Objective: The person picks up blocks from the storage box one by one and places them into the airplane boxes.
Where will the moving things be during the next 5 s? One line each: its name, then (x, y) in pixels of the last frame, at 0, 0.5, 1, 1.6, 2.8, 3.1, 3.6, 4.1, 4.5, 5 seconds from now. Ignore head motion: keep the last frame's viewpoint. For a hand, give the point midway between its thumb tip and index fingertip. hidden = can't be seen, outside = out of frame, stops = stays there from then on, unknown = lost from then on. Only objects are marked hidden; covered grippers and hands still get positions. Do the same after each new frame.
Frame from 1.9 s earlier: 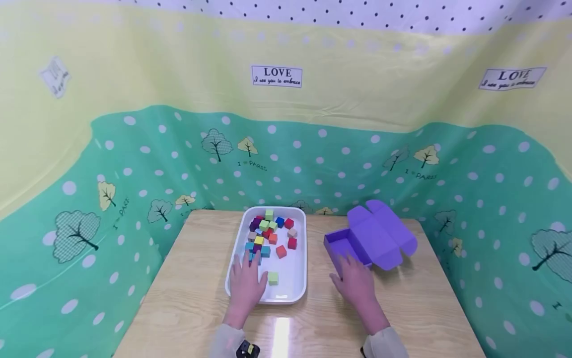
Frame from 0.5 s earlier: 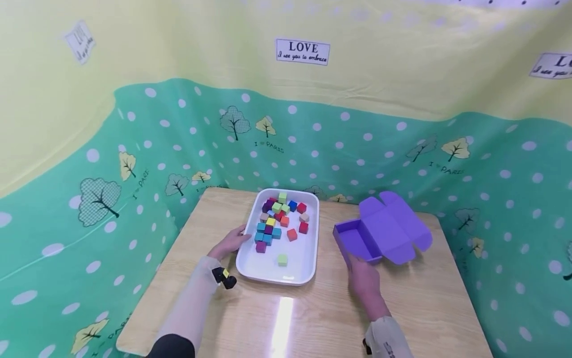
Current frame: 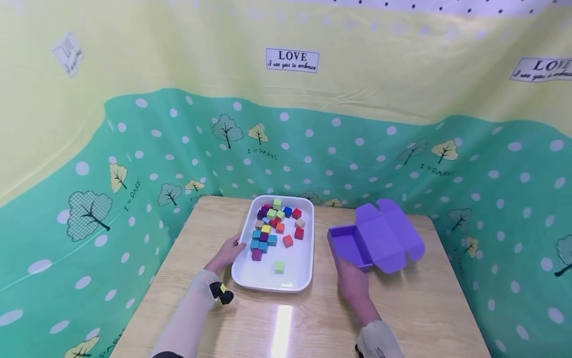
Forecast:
coral red block: (288, 241) (288, 241) (288, 241) (286, 249) (326, 233) (332, 237) (330, 243) stops
right hand: (338, 268) (333, 272) (323, 271) (283, 252) (323, 235) (330, 239) (328, 246) stops

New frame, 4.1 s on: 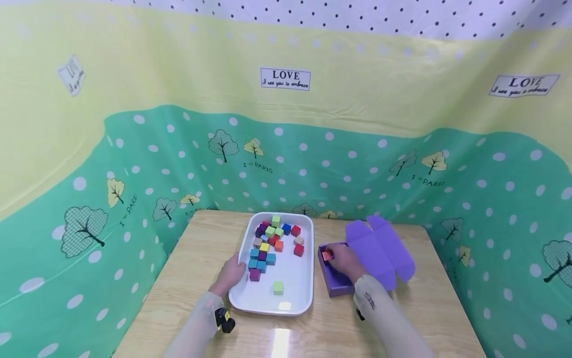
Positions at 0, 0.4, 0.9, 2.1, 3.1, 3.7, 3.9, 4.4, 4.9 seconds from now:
light green block: (278, 287) (278, 287) (278, 287) (278, 287) (276, 288) (281, 277) (292, 264) (325, 250) (334, 247)
right hand: (325, 260) (325, 261) (325, 261) (319, 250) (276, 291) (278, 283) (289, 268) (324, 254) (334, 251)

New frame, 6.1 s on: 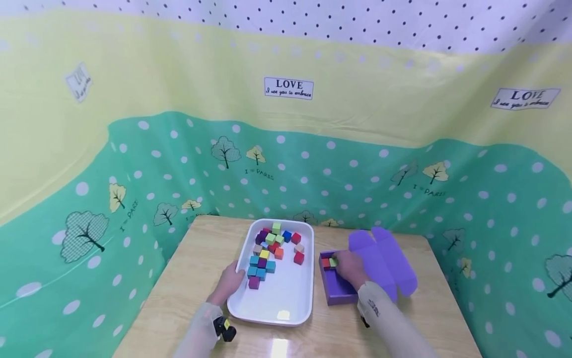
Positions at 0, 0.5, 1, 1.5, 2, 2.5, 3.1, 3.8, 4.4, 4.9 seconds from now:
red block: (299, 258) (299, 258) (299, 258) (299, 258) (297, 258) (296, 259) (301, 252) (306, 243) (337, 249) (341, 254)
right hand: (334, 265) (334, 267) (332, 268) (326, 262) (292, 257) (292, 260) (292, 257) (301, 248) (336, 251) (341, 259)

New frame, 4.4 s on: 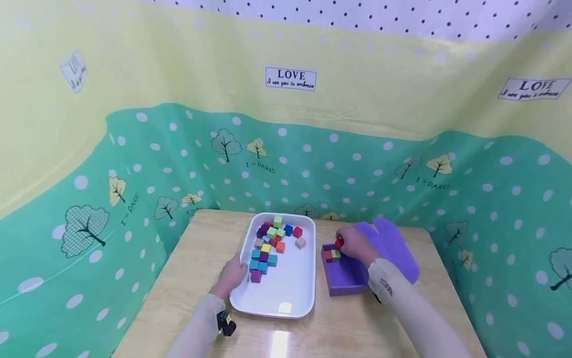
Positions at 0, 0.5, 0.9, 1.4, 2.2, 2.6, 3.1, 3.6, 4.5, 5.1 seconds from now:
red block: (339, 243) (343, 248) (342, 251) stops
orange block: (281, 247) (281, 247) (281, 247) (281, 247) (281, 247) (281, 247) (281, 247) hidden hidden (296, 236)
right hand: (338, 245) (343, 253) (342, 255) (341, 256) (343, 258) (333, 257) (283, 254) (276, 256) (272, 254) (293, 242)

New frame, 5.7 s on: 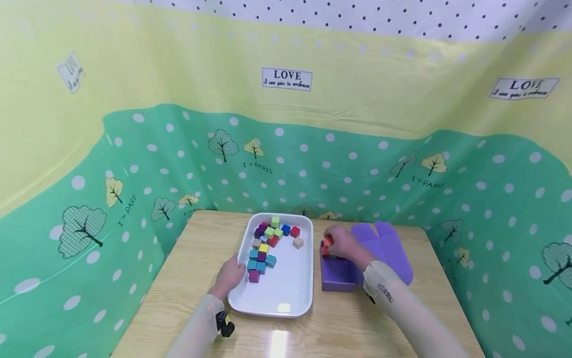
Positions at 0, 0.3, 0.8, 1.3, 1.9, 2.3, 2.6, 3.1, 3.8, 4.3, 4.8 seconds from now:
purple cardboard box: (371, 255) (371, 255) (371, 255) (371, 255) (371, 255) (371, 255) (371, 255) (361, 261) (363, 265) (365, 261) (365, 261)
orange block: (328, 242) (328, 249) (327, 255) (325, 257) (325, 256) (325, 255) (324, 254) (325, 259) (325, 267) stops
right hand: (324, 245) (327, 251) (325, 258) (320, 259) (324, 262) (328, 264) (327, 264) (317, 270) (323, 285) (275, 267) (269, 263)

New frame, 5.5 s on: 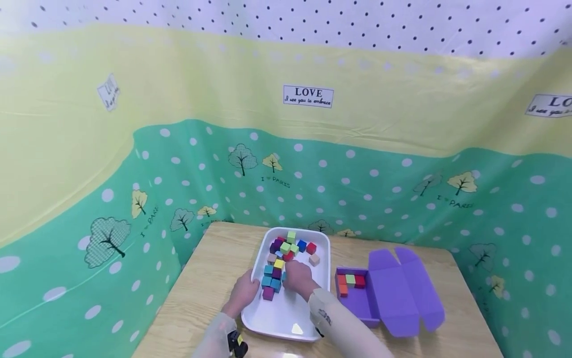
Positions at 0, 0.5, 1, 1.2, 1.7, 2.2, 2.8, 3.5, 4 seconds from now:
teal block: (284, 277) (302, 271) (345, 270) (351, 274) (351, 282) (351, 284) stops
right hand: (281, 282) (298, 276) (343, 275) (349, 278) (350, 286) (349, 288) (345, 284) (272, 287) (268, 290)

